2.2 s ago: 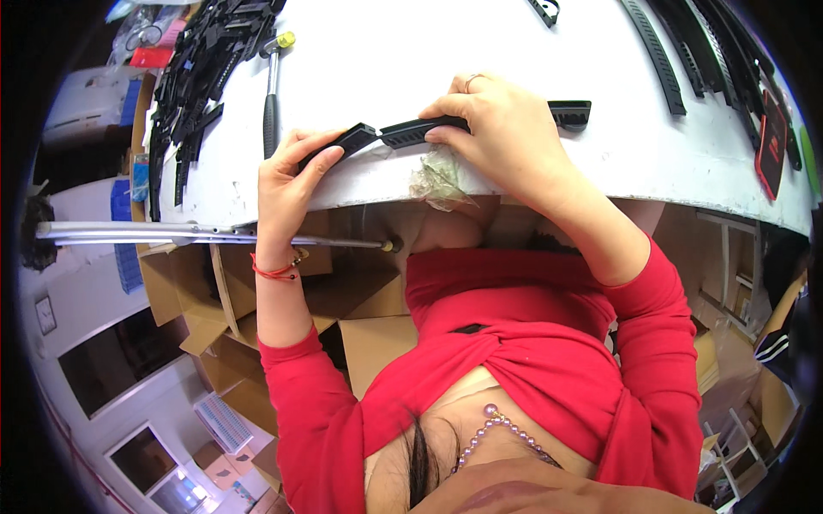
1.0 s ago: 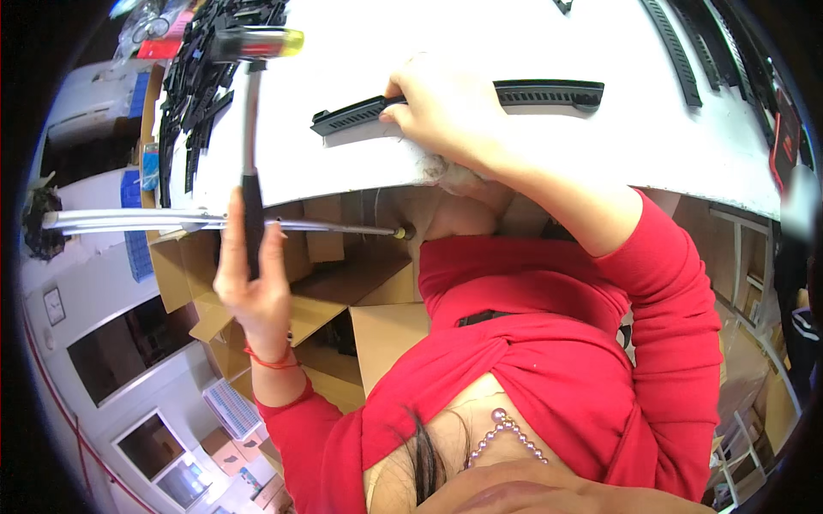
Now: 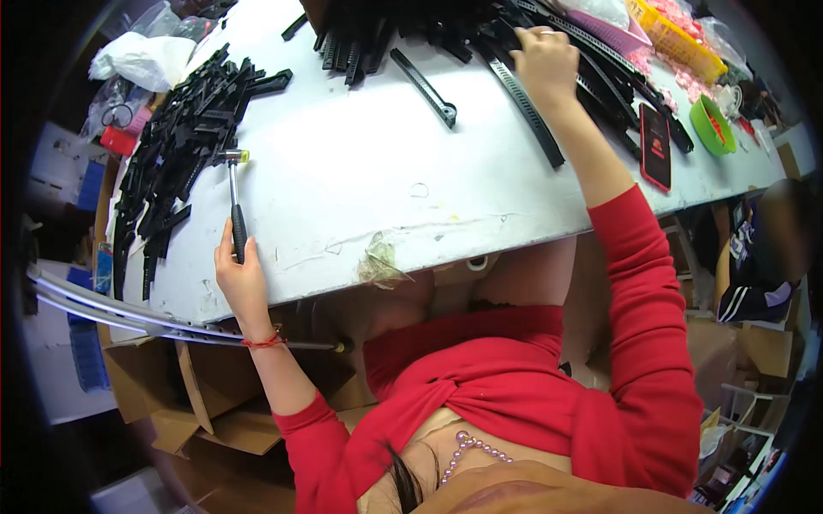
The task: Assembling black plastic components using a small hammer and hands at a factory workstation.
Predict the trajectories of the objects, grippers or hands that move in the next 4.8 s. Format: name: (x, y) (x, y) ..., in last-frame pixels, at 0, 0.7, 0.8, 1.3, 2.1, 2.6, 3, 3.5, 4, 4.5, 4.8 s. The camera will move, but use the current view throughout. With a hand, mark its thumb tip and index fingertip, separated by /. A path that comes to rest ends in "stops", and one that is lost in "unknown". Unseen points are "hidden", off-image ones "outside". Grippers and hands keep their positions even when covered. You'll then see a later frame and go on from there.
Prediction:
small hammer with yellow tip: (237, 203) (236, 217) (245, 218) (245, 218) (245, 218) (245, 218) (245, 218) (245, 218) (245, 218) (252, 260) (262, 277)
long black slotted rail: (423, 87) (428, 149) (418, 180) (407, 207) (416, 199) (415, 197) (416, 200) (412, 206) (375, 207) (369, 203) (365, 204)
short black plastic piece: hidden hidden hidden (243, 173) (313, 238) (313, 235) (308, 238) (312, 239) (295, 232) (289, 225) (286, 229)
left hand: (249, 242)/(231, 220) (245, 228)/(227, 217) (231, 188)/(215, 182) (247, 177)/(240, 160) (319, 248)/(319, 225) (318, 237)/(315, 215) (313, 238)/(314, 222) (325, 239)/(326, 222) (258, 239)/(235, 230) (262, 325)/(241, 283) (270, 331)/(244, 295)
right hand: (504, 51)/(512, 36) (385, 160)/(378, 134) (375, 194)/(370, 172) (370, 233)/(370, 215) (377, 218)/(378, 208) (375, 211)/(378, 200) (375, 213)/(381, 202) (364, 225)/(371, 210) (326, 225)/(327, 214) (323, 221)/(329, 208) (320, 223)/(323, 207)

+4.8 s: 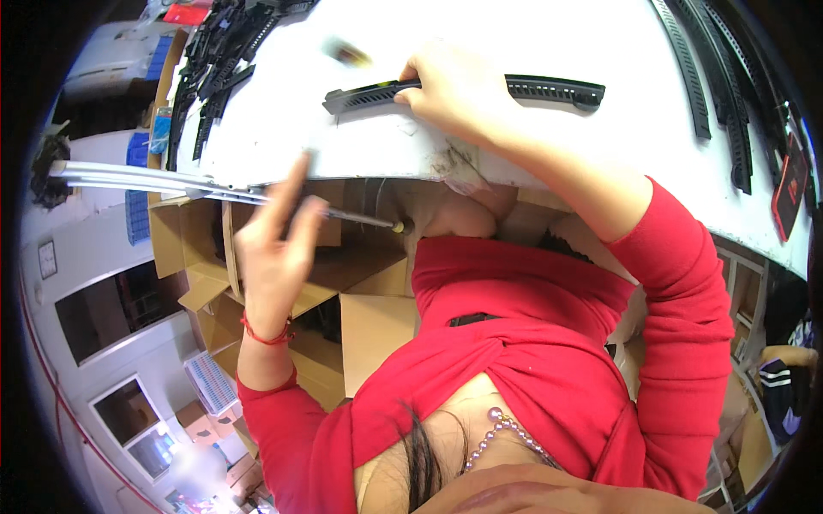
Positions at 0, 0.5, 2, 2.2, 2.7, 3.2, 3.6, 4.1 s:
small hammer with yellow tip: (309, 148) (300, 72) (312, 69) stops
long black slotted rail: (465, 87) outside hidden hidden hidden hidden hidden hidden
short black plastic piece: (361, 95) outside hidden hidden hidden hidden hidden hidden
long black slotted rail: hidden hidden (548, 58) (518, 88) (515, 108) (531, 85) (534, 102) (526, 107)
short black plastic piece: hidden hidden hidden hidden hidden (377, 62) (390, 95) (372, 107)
short black plastic piece: hidden hidden hidden hidden outside (363, 17) stops
left hand: (312, 208)/(292, 163) (312, 115)/(295, 88) (309, 80)/(298, 70) outside outside (376, 73)/(381, 38) (395, 105)/(402, 83) (379, 113)/(380, 93)
right hand: (405, 96)/(414, 79) outside (558, 45)/(535, 38) (542, 92)/(523, 72) (520, 118)/(499, 106) (514, 96)/(483, 74) (499, 104)/(490, 90) (486, 103)/(485, 90)

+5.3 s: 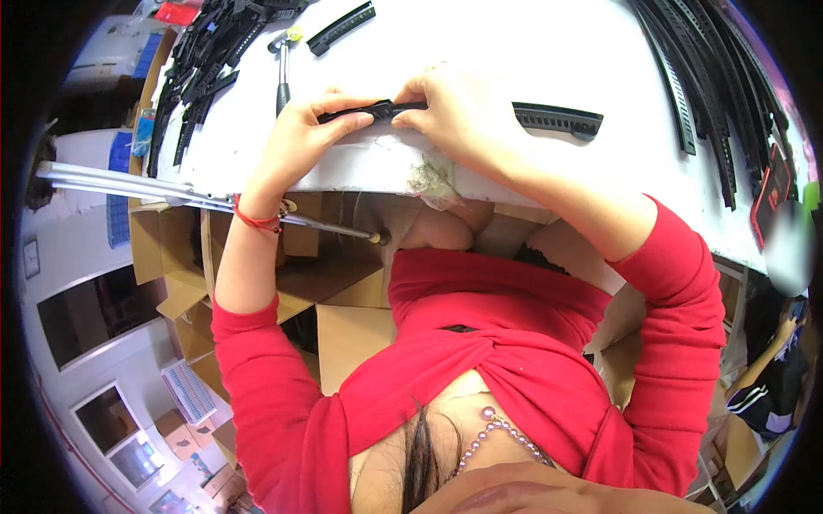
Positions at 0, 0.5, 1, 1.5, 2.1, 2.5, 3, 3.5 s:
small hammer with yellow tip: (283, 90) (283, 90) (269, 116) (268, 108) (297, 77) stops
long black slotted rail: (482, 116) (464, 109) (456, 95) (452, 90) (734, 47) hidden hidden hidden
short black plastic piece: (355, 114) (355, 110) (352, 90) (351, 89) hidden hidden hidden hidden
long black slotted rail: hidden hidden hidden hidden hidden outside (457, 18) (576, 65)
short black plastic piece: (341, 27) (341, 27) (341, 27) (341, 27) (341, 27) (341, 27) (341, 27) (390, 16)
left hand: (364, 122)/(377, 104) (335, 97)/(323, 69) (274, 181)/(261, 136) (268, 172)/(255, 126) (300, 98)/(287, 81) (278, 106)/(279, 93) (275, 104)/(281, 94) (368, 23)/(355, 10)
right hand: (404, 117)/(406, 97) (396, 114)/(407, 94) (382, 97)/(397, 77) (389, 96)/(394, 76) outside outside (502, 37)/(467, 33) (616, 105)/(614, 75)

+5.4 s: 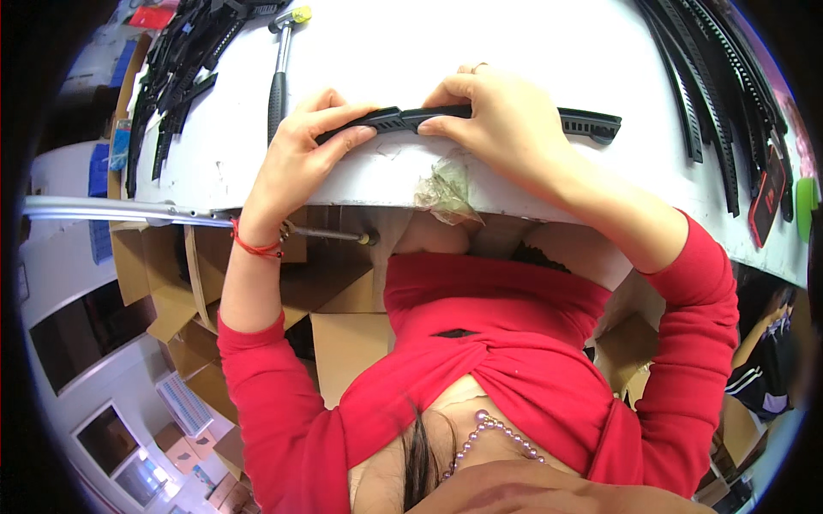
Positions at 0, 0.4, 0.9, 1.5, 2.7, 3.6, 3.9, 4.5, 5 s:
small hammer with yellow tip: (279, 80) (279, 80) (263, 161) (247, 95) (272, 70) (269, 80) stops
long black slotted rail: (499, 120) (467, 116) (468, 113) (481, 113) hidden hidden hidden hidden hidden
long black slotted rail: hidden hidden hidden hidden hidden (539, 13) (559, 46) (542, 38) (516, 114)
short black plastic piece: hidden hidden hidden hidden hidden hidden outside (339, 34) (354, 94)
left hand: (363, 133)/(373, 108) (308, 114)/(276, 80) (272, 253)/(250, 209) (255, 166)/(234, 127) (281, 123)/(270, 97) (268, 53)/(258, 25) outside (322, 57)/(351, 32) (360, 107)/(354, 75)
right hand: (430, 124)/(434, 107) (406, 125)/(410, 101) (399, 125)/(405, 102) (414, 122)/(418, 103) outside (577, 45)/outside (541, 41)/(545, 4) (530, 44)/(493, 12) (486, 111)/(468, 97)

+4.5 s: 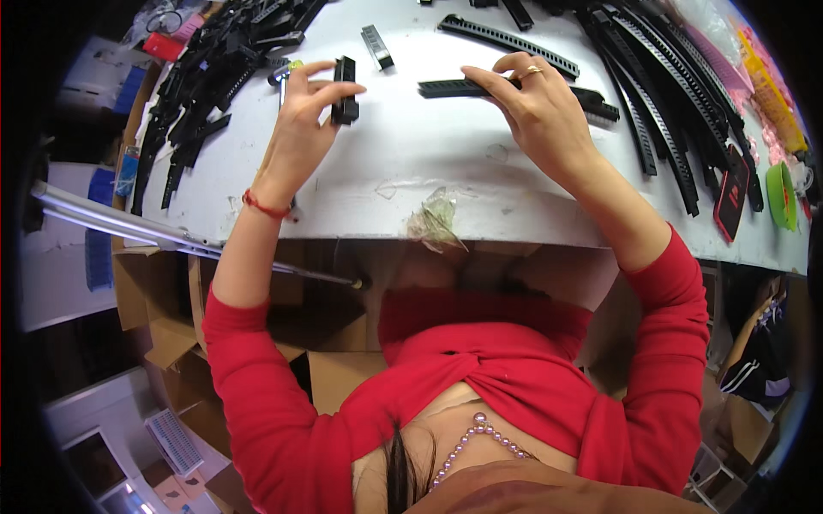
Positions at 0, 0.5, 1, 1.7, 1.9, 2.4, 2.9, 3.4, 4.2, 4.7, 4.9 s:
small hammer with yellow tip: (282, 109) (282, 109) (282, 109) (282, 109) (282, 109) (282, 109) (262, 148) (300, 223) (275, 129) (273, 141) (273, 138)
long black slotted rail: (509, 90) (491, 158) (489, 177) (487, 177) (488, 178) (468, 178) (456, 174) (449, 178) hidden hidden hidden
short black plastic piece: (345, 90) (357, 144) (366, 156) (351, 182) (354, 181) (357, 182) (359, 177) (352, 182) hidden hidden hidden
long black slotted rail: (553, 94) (553, 94) (553, 94) (553, 94) (553, 94) (553, 94) (553, 94) (553, 94) (553, 94) (493, 69) (506, 86)
left hand: (330, 110)/(355, 89) (362, 155)/(357, 128) (367, 160)/(362, 148) (352, 188)/(355, 165) (355, 189)/(361, 168) (364, 190)/(376, 164) (256, 211)/(242, 178) (285, 303)/(268, 262) (281, 174)/(264, 151) (285, 174)/(263, 153) (339, 137)/(325, 101)
right hand: (500, 97)/(469, 72) (466, 157)/(451, 146) (457, 189)/(454, 175) (456, 182)/(454, 165) (456, 182)/(454, 166) (401, 185)/(406, 166) (399, 182)/(408, 162) (396, 185)/(403, 165) (560, 29)/(565, 25) (491, 88)/(475, 42) (542, 112)/(540, 88)

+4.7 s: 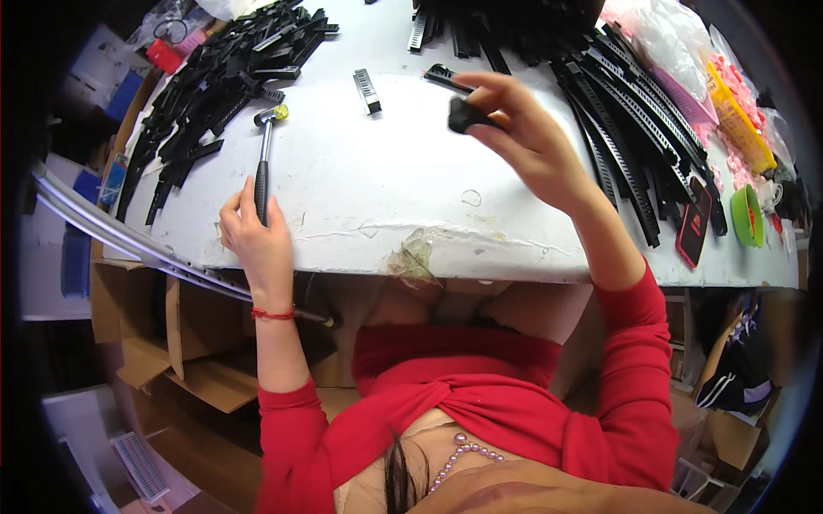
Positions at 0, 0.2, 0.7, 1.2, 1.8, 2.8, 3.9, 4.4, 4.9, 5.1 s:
small hammer with yellow tip: (264, 168) (264, 166) (264, 166) (264, 166) (264, 166) (264, 166) (265, 158) (286, 138) (284, 148) (285, 156)
long black slotted rail: (478, 120) (490, 137) (475, 159) (476, 203) (470, 207) (436, 206) (441, 200) (675, 110) hidden hidden
short black plastic piece with shiny slots: (368, 91) (368, 91) (366, 93) (337, 177) (360, 218) (350, 207) (359, 205) hidden hidden hidden
long black slotted rail: (473, 89) (473, 89) (473, 89) (473, 89) (473, 89) (473, 89) (473, 89) (473, 89) (482, 84) (513, 70)
left hand: (272, 202)/(253, 179) (328, 172)/(320, 135) (376, 85)/(356, 97) (341, 180)/(342, 164) (369, 220)/(368, 186) (312, 184)/(296, 155) (259, 208)/(247, 171) (285, 167)/(277, 138) (287, 177)/(276, 151) (286, 155)/(269, 132)
right hand: (474, 136)/(464, 93) (519, 160)/(519, 140) (495, 154)/(485, 142) (444, 209)/(437, 187) (439, 217)/(429, 195) (387, 214)/(391, 193) (391, 205)/(394, 185) (637, 67)/(647, 62) (467, 94)/(465, 73) (498, 98)/(494, 61)

